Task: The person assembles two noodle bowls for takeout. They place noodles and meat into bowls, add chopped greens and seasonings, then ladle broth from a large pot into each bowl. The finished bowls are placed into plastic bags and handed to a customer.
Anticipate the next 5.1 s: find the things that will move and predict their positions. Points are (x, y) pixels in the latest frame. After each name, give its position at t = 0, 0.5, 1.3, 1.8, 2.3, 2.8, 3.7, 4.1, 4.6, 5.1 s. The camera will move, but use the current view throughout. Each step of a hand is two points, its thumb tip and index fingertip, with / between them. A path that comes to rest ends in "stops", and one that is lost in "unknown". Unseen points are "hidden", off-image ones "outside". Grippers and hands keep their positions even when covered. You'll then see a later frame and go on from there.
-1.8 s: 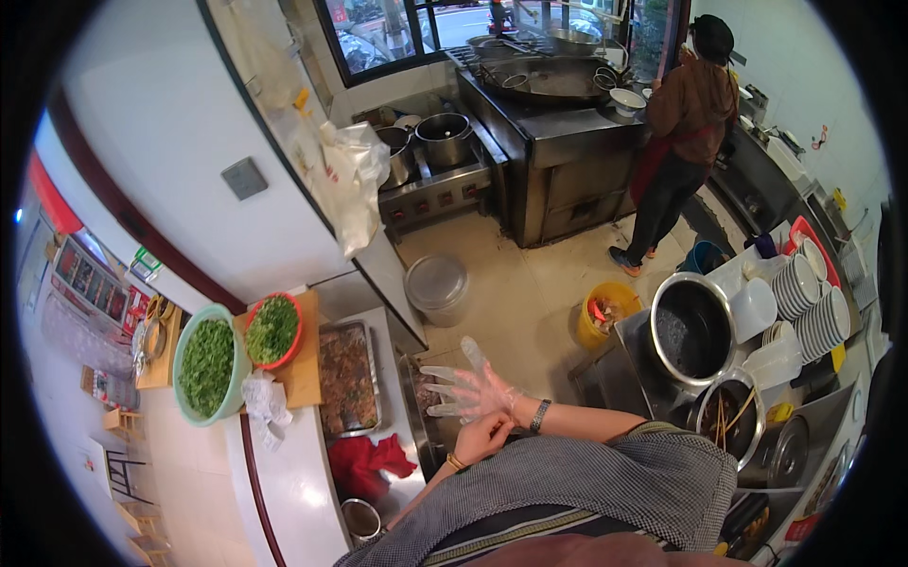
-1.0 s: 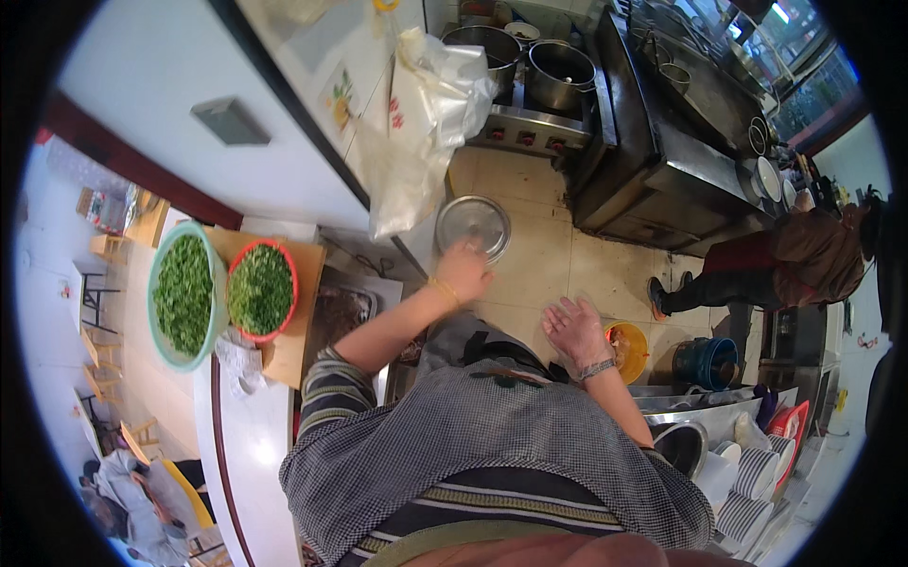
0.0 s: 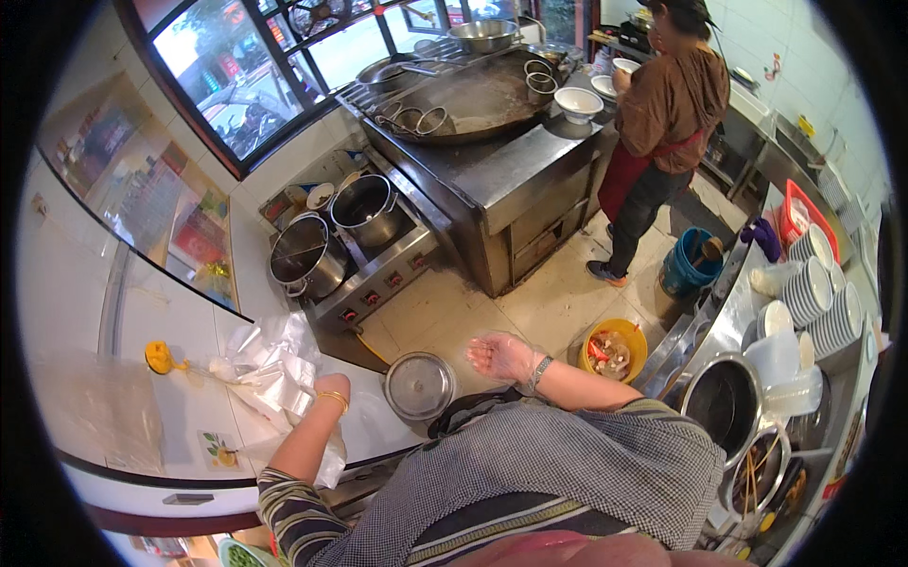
clear plastic bag with red print: hidden hidden hidden hidden (306, 351) (306, 347) (461, 368) (452, 362) (490, 346) (464, 353)
left hand: (337, 388)/(338, 391) (334, 359)/(334, 361) (333, 362)/(320, 368) (316, 351)/(318, 369) (328, 359)/(319, 371) (312, 349)/(316, 366) (456, 370)/(463, 372) (439, 363)/(450, 357) (422, 398)/(430, 399) (382, 378)/(414, 357)
right hand: (481, 337)/(472, 342) (506, 329)/(496, 334) (495, 342)/(484, 347) (480, 347)/(469, 352) (471, 348)/(464, 352) (475, 348)/(467, 352) (461, 383)/(452, 358) (469, 364)/(474, 359) (516, 290)/(518, 293) (512, 295)/(516, 302)

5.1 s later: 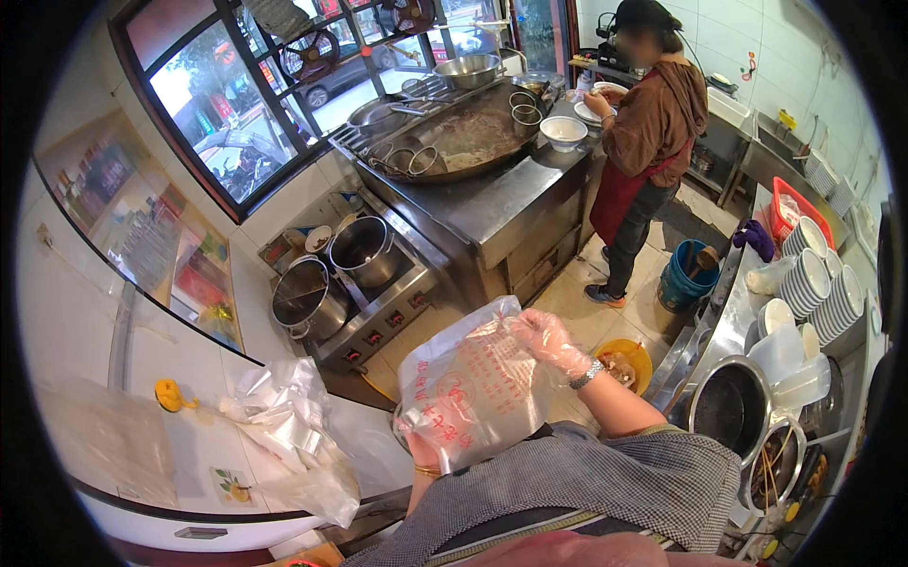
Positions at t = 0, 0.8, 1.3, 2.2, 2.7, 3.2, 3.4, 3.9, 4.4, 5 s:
clear plastic bag with red print: (470, 386) (488, 376) (490, 378) (479, 419) (507, 487) outside outside outside outside outside
left hand: (391, 414)/(421, 392) (423, 410)/(425, 412) (465, 408)/(483, 404) (426, 434)/(428, 437) (464, 506)/(479, 511) outside outside outside unknown
right hand: (512, 326)/(517, 332) (521, 316)/(525, 313) (465, 430)/(476, 423) (546, 390)/(556, 392) (545, 471)/(533, 439) (532, 554)/(539, 554) outside outside outside outside

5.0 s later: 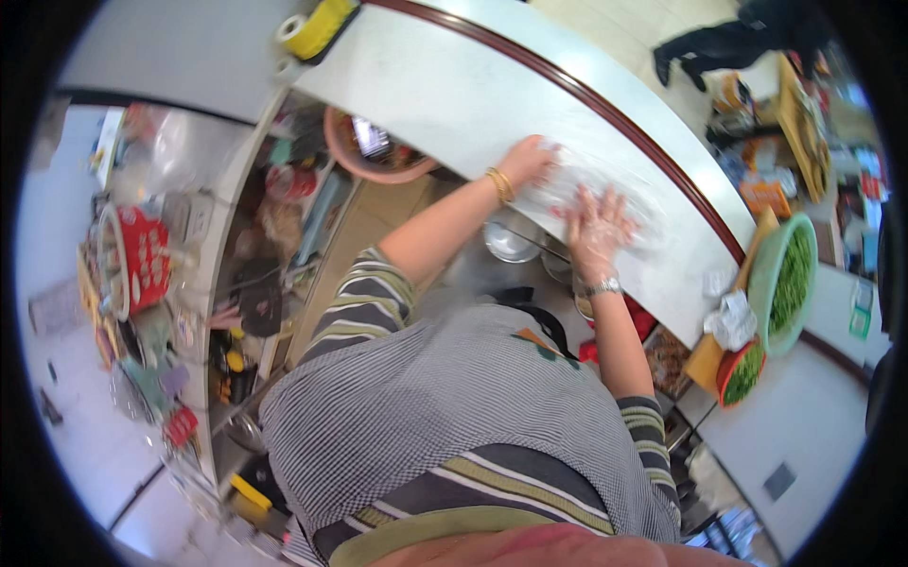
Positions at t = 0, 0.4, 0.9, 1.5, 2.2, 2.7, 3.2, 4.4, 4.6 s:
chopsticks in a red wrapper: hidden hidden hidden hidden hidden hidden (347, 186) (541, 135) (541, 135)
left hand: (553, 148)/(555, 153) (404, 164)/(404, 166) (432, 160)/(415, 141) (409, 143)/(387, 132) (374, 168)/(375, 160) (382, 163)/(373, 159) (307, 198)/(310, 196) (525, 223)/(541, 197) (567, 302)/(576, 304)
right hand: (577, 215)/(587, 189) (577, 218)/(600, 190) (576, 219)/(604, 195) (574, 219)/(601, 196) (567, 213)/(596, 195) (567, 212)/(594, 196) (584, 212)/(602, 196) (607, 264)/(628, 250) (614, 380)/(625, 380)

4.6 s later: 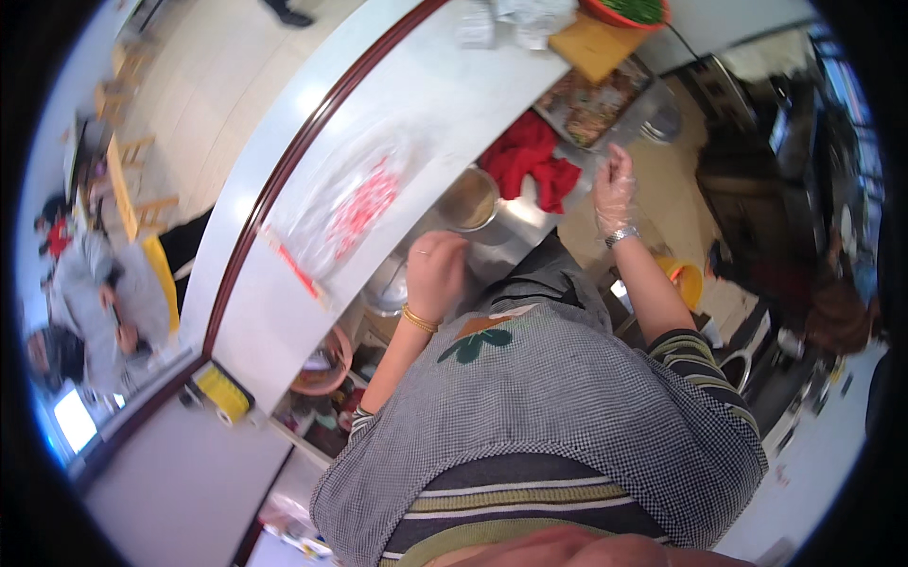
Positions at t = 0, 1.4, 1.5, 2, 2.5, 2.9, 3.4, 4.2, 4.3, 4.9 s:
left hand: (459, 255)/(462, 247) (691, 234)/(693, 232) (699, 226)/(698, 225) (750, 162)/(750, 161) (739, 134)/(739, 130) (739, 148)/(735, 144) stops
right hand: (601, 169)/(604, 154) (651, 274)/(645, 276) (651, 272)/(646, 274) (708, 214)/(705, 218) (737, 183)/(731, 188) (732, 184)/(727, 188) (729, 194)/(724, 197) (731, 184)/(725, 188) (731, 185)/(725, 188) (726, 193)/(721, 197)

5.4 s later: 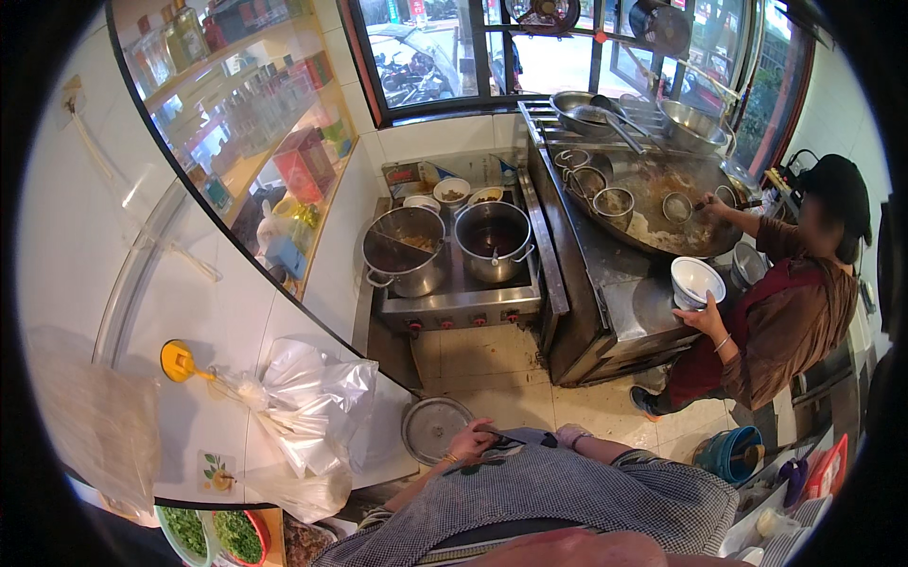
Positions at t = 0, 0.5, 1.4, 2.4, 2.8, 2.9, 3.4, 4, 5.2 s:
left hand: (489, 442)/(495, 438) (493, 442)/(497, 437) (483, 438)/(488, 435) (534, 420)/(531, 426) (585, 431)/(581, 428) (584, 426)/(579, 424) (578, 421)/(572, 421) (683, 435)/(717, 391) (633, 336)/(616, 290)
right hand: (551, 436)/(558, 437) (556, 438)/(560, 439) (546, 435)/(551, 439) outside outside outside unknown

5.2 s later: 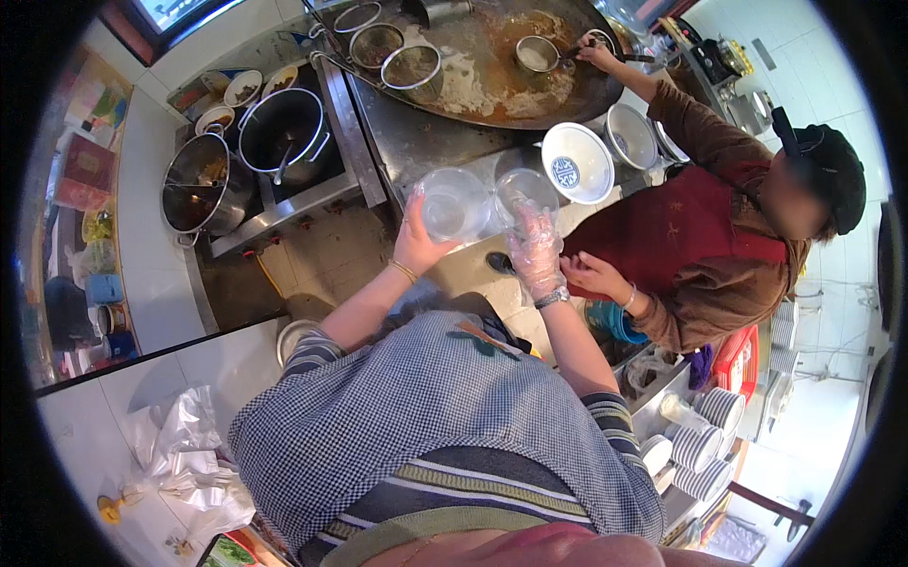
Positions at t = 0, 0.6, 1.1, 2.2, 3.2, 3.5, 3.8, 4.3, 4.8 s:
clear plastic takeout bowl for noodles: (525, 198) (653, 66) (653, 66) (653, 66) (653, 66) (653, 66) (653, 66) (580, 166) (321, 503)
left hand: (458, 242)/(421, 193) (428, 239)/(394, 206) (433, 233)/(424, 213) (469, 255)/(480, 248) (445, 216)/(453, 212) (482, 145)/(487, 134) (546, 111)/(542, 99) (522, 190)/(498, 157) (340, 450)/(304, 437)
right hand: (515, 233)/(517, 209) (517, 347)/(516, 344) (510, 337)/(507, 338) (506, 347)/(506, 340) (507, 321)/(506, 322) (531, 319)/(528, 324) (528, 314)/(528, 317) (525, 228)/(516, 205) (522, 174)/(497, 195)

